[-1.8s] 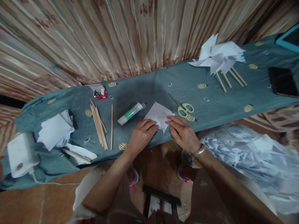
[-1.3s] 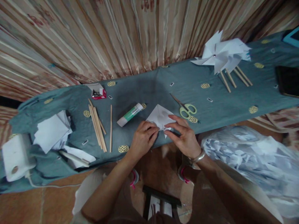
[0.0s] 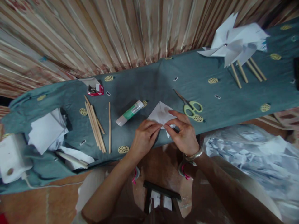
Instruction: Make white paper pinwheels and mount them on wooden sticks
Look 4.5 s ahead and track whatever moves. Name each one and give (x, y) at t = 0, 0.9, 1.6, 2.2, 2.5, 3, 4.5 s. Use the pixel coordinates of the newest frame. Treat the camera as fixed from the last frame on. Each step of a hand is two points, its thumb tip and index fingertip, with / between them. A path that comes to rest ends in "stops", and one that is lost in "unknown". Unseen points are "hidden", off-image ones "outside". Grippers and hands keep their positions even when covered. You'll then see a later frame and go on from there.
white paper square for a pinwheel: (162, 116) (162, 117) (161, 116) (162, 117) (163, 118) (165, 122) (166, 120)
left hand: (160, 129)/(164, 127) (159, 129)/(164, 126) (160, 130)/(163, 127) (161, 130)/(163, 127) (160, 130)/(163, 127) (156, 131)/(159, 127) (172, 140)/(173, 132)
right hand: (165, 125)/(165, 127) (171, 126)/(160, 121) (168, 128)/(159, 123) (175, 122)/(164, 116) (171, 112)/(168, 103) (176, 116)/(176, 108) (185, 124)/(177, 119)

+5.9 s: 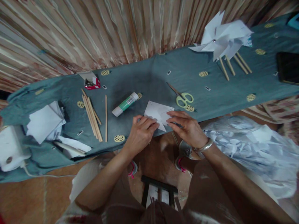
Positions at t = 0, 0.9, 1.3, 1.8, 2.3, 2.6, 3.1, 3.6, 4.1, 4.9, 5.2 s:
white paper square for a pinwheel: (159, 115) (157, 115) (157, 114) (157, 114) (157, 114) (156, 114) (156, 114) (157, 113) (152, 114) stops
left hand: (154, 127)/(159, 126) (160, 133)/(165, 125) (160, 133)/(165, 124) (161, 133)/(165, 124) (161, 134)/(164, 123) (161, 136)/(164, 127) (159, 132)/(162, 127) (148, 125)/(152, 125) (146, 128)/(154, 124) (149, 128)/(151, 122) (143, 125)/(145, 121)
right hand: (170, 124)/(167, 123) (167, 118)/(165, 113) (168, 118)/(165, 113) (168, 118)/(165, 113) (166, 121)/(158, 118) (165, 122)/(156, 119) (169, 124)/(158, 116) (172, 111)/(166, 104) (166, 122)/(155, 118) (169, 118)/(163, 107) (170, 118)/(165, 108)

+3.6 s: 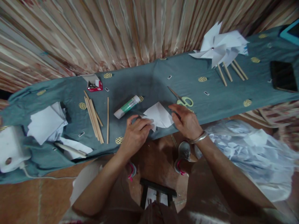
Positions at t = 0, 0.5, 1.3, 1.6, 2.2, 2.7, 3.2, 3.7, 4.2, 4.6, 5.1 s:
white paper square for a pinwheel: (158, 116) (153, 117) (154, 117) (154, 117) (151, 120) stops
left hand: (150, 127)/(153, 127) (147, 130)/(155, 126) (150, 130)/(153, 125) (145, 128)/(147, 124) (154, 140)/(155, 129) (154, 139)/(155, 131) (156, 142)/(158, 128) (156, 143)/(158, 130) (157, 143)/(158, 131) (157, 142)/(158, 131) (157, 140)/(158, 131)
right hand: (173, 114)/(167, 107) (167, 125)/(156, 121) (170, 121)/(164, 110) (171, 121)/(166, 111) (161, 134)/(156, 124) (158, 128)/(156, 130) (157, 125)/(157, 127) (157, 124)/(157, 126) (156, 124)/(157, 125) (156, 124)/(157, 125) (157, 125)/(154, 124)

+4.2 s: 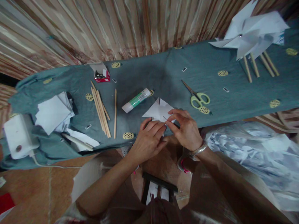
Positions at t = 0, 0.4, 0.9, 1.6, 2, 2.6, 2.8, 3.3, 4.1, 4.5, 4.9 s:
white paper square for a pinwheel: (160, 114) (160, 114) (160, 114) (159, 114) (159, 113) (160, 113) (160, 114) (161, 114) (166, 109) (167, 116) (166, 115)
left hand: (166, 141)/(168, 128) (167, 140)/(168, 128) (167, 138)/(168, 128) (167, 138)/(169, 129) (166, 136)/(167, 128) (163, 135)/(168, 128) (163, 135)/(169, 127) (163, 134)/(169, 128) (161, 131)/(166, 123) (166, 132)/(170, 127) (166, 135)/(170, 131)
right hand: (167, 121)/(167, 122) (167, 121)/(167, 122) (168, 122)/(164, 121) (168, 123)/(161, 119) (165, 126)/(157, 120) (177, 113)/(173, 101) (171, 109)/(170, 99) (170, 109)/(171, 104) (177, 109)/(181, 105) (183, 118)/(189, 114) (176, 134)/(172, 124)

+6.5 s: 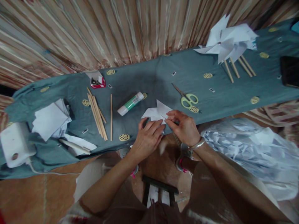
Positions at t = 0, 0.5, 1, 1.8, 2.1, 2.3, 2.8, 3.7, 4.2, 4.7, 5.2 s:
left hand: (161, 135)/(165, 127) (162, 135)/(166, 127) (162, 134)/(166, 126) (162, 133)/(165, 125) (162, 133)/(165, 125) (162, 133)/(164, 125) (162, 134)/(164, 125) (161, 131)/(165, 122) (152, 125)/(156, 122) (154, 132)/(162, 126) (158, 130)/(163, 127)
right hand: (167, 120)/(166, 115) (167, 120)/(166, 114) (167, 119)/(165, 115) (166, 118)/(163, 115) (166, 120)/(159, 116) (163, 121)/(157, 118) (165, 121)/(157, 118) (165, 106)/(162, 98) (167, 109)/(166, 102) (177, 124)/(167, 117) (171, 130)/(166, 128)

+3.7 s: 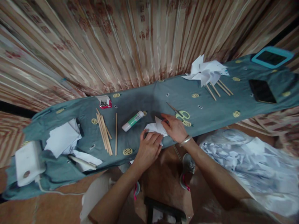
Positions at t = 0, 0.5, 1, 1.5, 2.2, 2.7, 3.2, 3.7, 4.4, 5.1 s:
left hand: (161, 145)/(164, 136) (153, 139)/(156, 136) (155, 145)/(162, 140) (159, 143)/(162, 141) stops
right hand: (163, 122)/(160, 115) (165, 124)/(164, 119) (175, 137)/(165, 132) (169, 143)/(165, 141) (165, 134)/(163, 135) (162, 132)/(161, 132) (161, 132)/(161, 133) (161, 132)/(161, 133) (161, 132)/(161, 132) (161, 132)/(158, 132)

